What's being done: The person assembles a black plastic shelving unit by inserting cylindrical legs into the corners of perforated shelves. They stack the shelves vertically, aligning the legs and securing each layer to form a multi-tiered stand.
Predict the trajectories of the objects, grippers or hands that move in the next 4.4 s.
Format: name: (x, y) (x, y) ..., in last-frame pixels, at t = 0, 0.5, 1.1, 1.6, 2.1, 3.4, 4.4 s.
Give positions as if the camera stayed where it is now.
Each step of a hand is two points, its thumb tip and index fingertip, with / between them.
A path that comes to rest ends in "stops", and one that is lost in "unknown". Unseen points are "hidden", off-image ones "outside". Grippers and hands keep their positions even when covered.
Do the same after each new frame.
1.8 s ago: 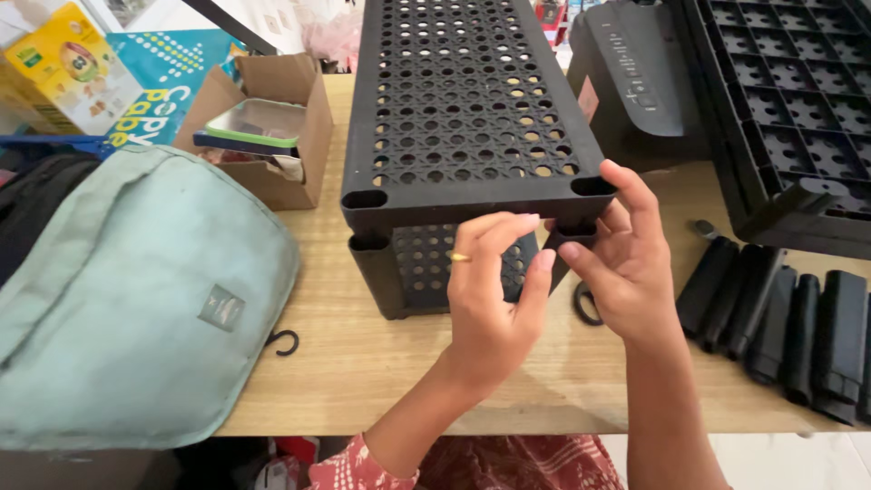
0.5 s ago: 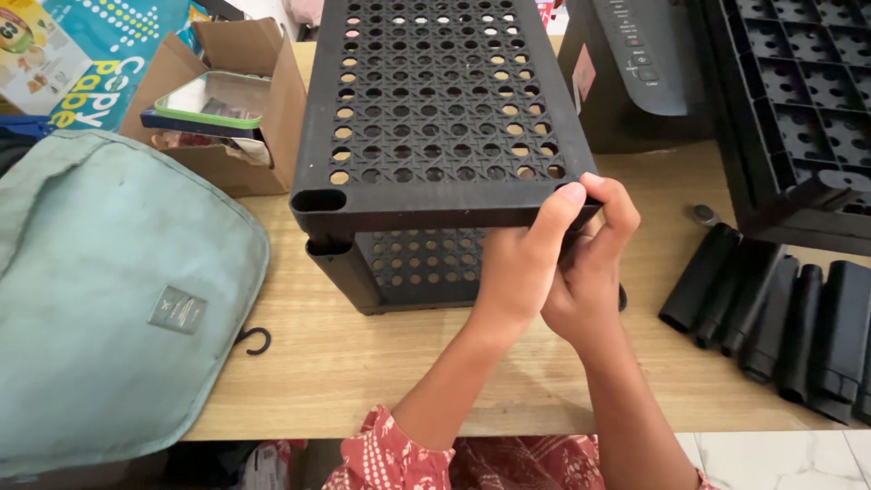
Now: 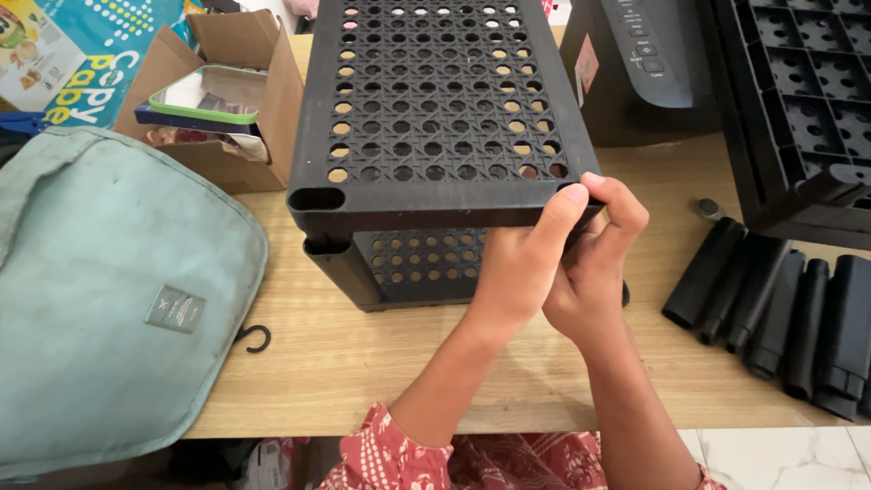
left hand: (572, 196)/(580, 211) (516, 271)/(484, 230) (328, 251)/(299, 189) (344, 254)/(307, 190) (340, 252)/(316, 208) (503, 285)/(477, 271) (561, 192)/(568, 183)
right hand: (535, 234)/(595, 189) (542, 234)/(623, 188) (356, 264)/(389, 176) (356, 256)/(374, 193) (357, 259)/(369, 205) (612, 244)/(641, 214) (589, 181)/(592, 139)

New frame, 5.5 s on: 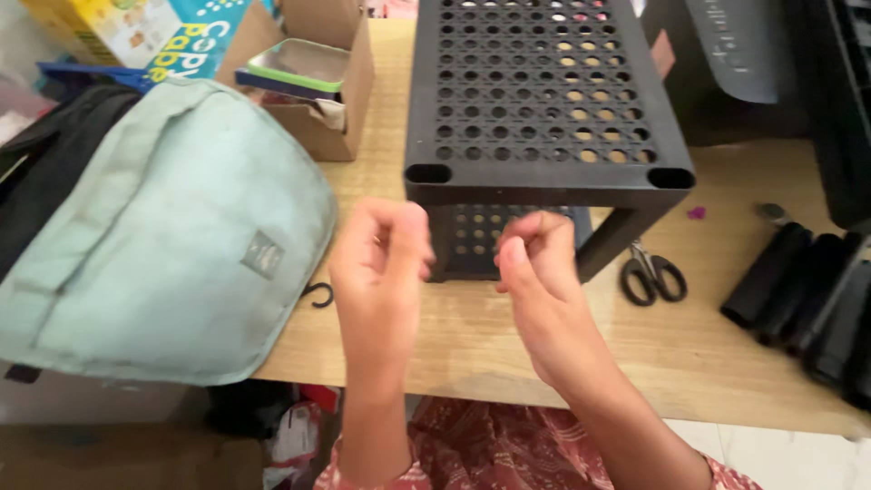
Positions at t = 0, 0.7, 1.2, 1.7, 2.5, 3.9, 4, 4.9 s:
black perforated plastic shelf rack: (538, 116) (529, 120) (530, 123) (528, 105) (493, 101) stops
left hand: (414, 215)/(421, 226) (407, 159)/(396, 149) (413, 165)/(389, 153) (396, 160)/(382, 156) (514, 92)/(491, 46) outside outside (867, 336)/(861, 283)
right hand: (508, 237)/(507, 228) (443, 175)/(406, 172) (441, 180)/(406, 176) (433, 227)/(422, 190) (525, 91)/(552, 54) outside outside outside

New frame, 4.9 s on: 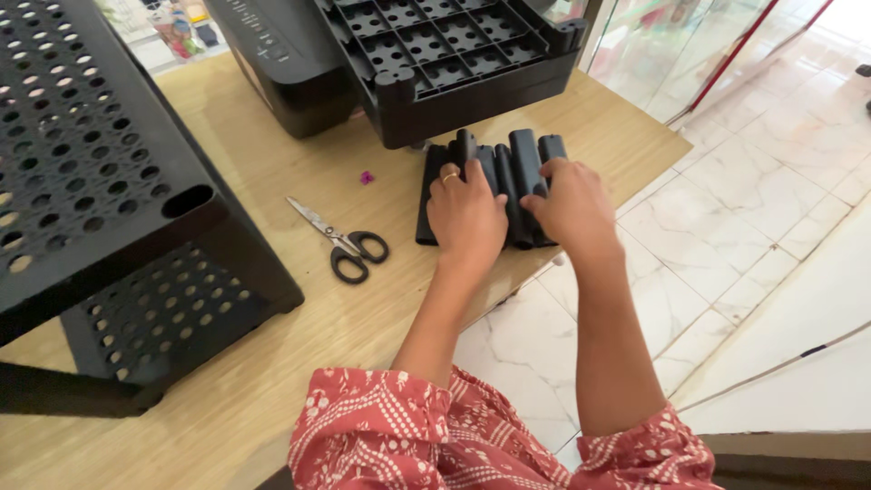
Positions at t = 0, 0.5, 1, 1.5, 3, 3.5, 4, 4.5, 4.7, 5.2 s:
black plastic tube leg: (528, 180) (534, 170) (576, 144) (570, 33) (106, 45) (138, 65) (129, 75) (142, 75) (150, 83) (148, 82)
left hand: (503, 200)/(475, 168) (482, 208)/(474, 165) (527, 176)/(516, 156) (519, 121)/(524, 101) (146, 162)/(117, 124) (156, 168)/(125, 142) (146, 146)/(125, 113) (162, 151)/(136, 127) (163, 154)/(137, 130) (171, 167)/(143, 142)
right hand: (525, 201)/(545, 170) (523, 204)/(550, 162) (551, 154)/(568, 137) (539, 107)/(602, 46) (175, 157)/(161, 110) (201, 167)/(185, 121) (177, 124)/(162, 92) (174, 119)/(168, 100) (181, 126)/(175, 109) (177, 133)/(174, 113)

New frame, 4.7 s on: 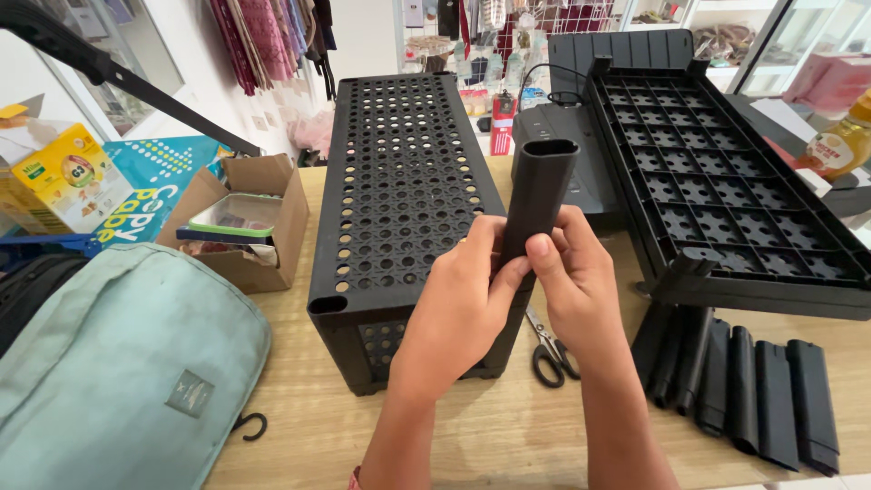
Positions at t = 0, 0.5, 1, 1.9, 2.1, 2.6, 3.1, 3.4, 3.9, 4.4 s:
black plastic tube leg: (695, 359) (695, 359) (695, 359) (707, 344) (706, 347) (705, 350) (696, 350) (694, 351) (638, 360) (623, 351)
left hand: (527, 255)/(513, 232) (522, 263)/(510, 239) (538, 291)/(503, 230) (717, 352)/(694, 329) (720, 337)/(692, 327) (709, 329)/(676, 318) (698, 326)/(656, 311) (692, 328)/(667, 315) (634, 347)/(612, 324) (625, 396)/(604, 296)
right hand: (535, 237)/(527, 221) (531, 241)/(525, 223) (550, 258)/(560, 212) (725, 359)/(717, 339) (714, 357)/(725, 337) (706, 359)/(706, 347) (690, 347)/(695, 333) (696, 337)/(700, 327) (659, 361)/(641, 343) (641, 378)/(680, 304)

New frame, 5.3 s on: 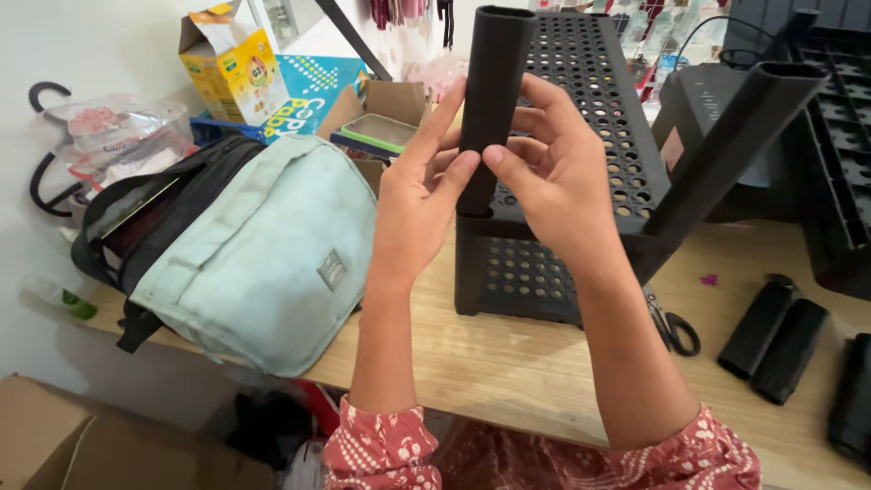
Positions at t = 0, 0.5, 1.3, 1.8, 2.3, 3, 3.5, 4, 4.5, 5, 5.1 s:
black perforated plastic shelf rack: (565, 163) (565, 163) (565, 163) (565, 163) (558, 168) (556, 165) (504, 155) (500, 146) (546, 45) outside outside
black plastic tube leg: (728, 152) (728, 152) (728, 152) (728, 152) (728, 152) (705, 137) (599, 123) (567, 73) outside outside outside
black plastic tube leg: (490, 112) (484, 119) (484, 138) (487, 139) (480, 146) (457, 127) (376, 96) (354, 62) outside outside outside
left hand: (476, 158)/(456, 82) (472, 167)/(465, 123) (470, 189)/(465, 154) (472, 187)/(465, 155) (501, 211)/(471, 177) (493, 193)/(450, 185) (428, 164)/(393, 164) (412, 136)/(386, 150) (460, 174)/(443, 166) (533, 123)/(513, 118) (521, 106)/(495, 101)
right hand: (487, 153)/(505, 75) (485, 167)/(499, 96) (486, 186)/(496, 124) (491, 186)/(501, 126) (728, 193)/(735, 175) (668, 165)/(653, 158) (583, 200)/(573, 206) (565, 187)/(553, 186) (601, 109)/(596, 100) (577, 81)/(577, 73) (575, 73)/(585, 63)

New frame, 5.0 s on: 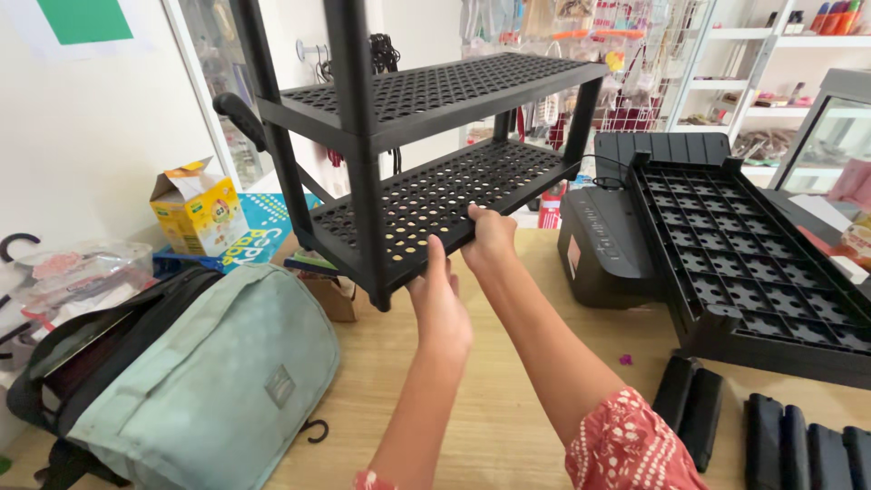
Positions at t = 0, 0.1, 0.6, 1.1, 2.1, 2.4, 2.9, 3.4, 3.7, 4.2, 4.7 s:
black perforated plastic shelf rack: (435, 150) (432, 142) (464, 108) (486, 106) (518, 103) (506, 143) (506, 192) (473, 244) (469, 256) (473, 280) (481, 303)
black plastic tube leg: (350, 57) (328, 48) (249, 32) (250, 29) (279, 34) (318, 29) (368, 68) (407, 98) (411, 140) hidden hidden
black plastic tube leg: (255, 48) (250, 37) (259, 21) (304, 20) hidden hidden hidden (495, 98) (491, 139) hidden hidden
left hand: (433, 244)/(422, 238) (423, 231)/(406, 226) (399, 202)/(385, 194) (376, 182)/(383, 181) (435, 175)/(408, 169) (422, 196)/(403, 172) (414, 211)/(423, 204) (412, 274)/(428, 274) (403, 284)/(421, 283) (401, 296)/(424, 296) (409, 297)/(426, 296)
right hand: (473, 206)/(473, 199) (470, 200)/(477, 193) (465, 189)/(486, 178) (537, 176)/(531, 176) (534, 211)/(530, 198) (592, 191)/(588, 178) (570, 235)/(564, 226) (524, 280)/(519, 277) (516, 296)/(513, 286) (518, 305)/(516, 298) (518, 310)/(521, 304)

